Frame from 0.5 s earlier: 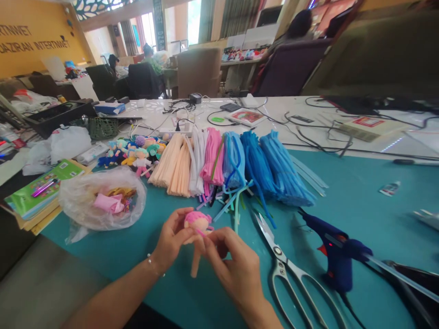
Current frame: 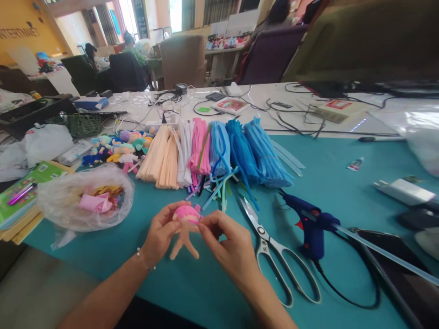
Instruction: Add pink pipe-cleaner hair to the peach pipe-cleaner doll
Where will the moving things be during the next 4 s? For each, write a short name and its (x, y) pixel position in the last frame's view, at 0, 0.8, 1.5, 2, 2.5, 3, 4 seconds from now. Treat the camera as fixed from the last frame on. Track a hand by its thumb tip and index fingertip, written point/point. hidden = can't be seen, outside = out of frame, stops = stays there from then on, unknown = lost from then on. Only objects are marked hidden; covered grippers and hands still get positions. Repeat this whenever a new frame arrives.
left hand: (181, 220)/(183, 203) (190, 221)/(190, 205) (191, 227)/(187, 203) (192, 228)/(190, 215) (190, 227)/(188, 214) (188, 226)/(185, 212) (188, 228)/(188, 216)

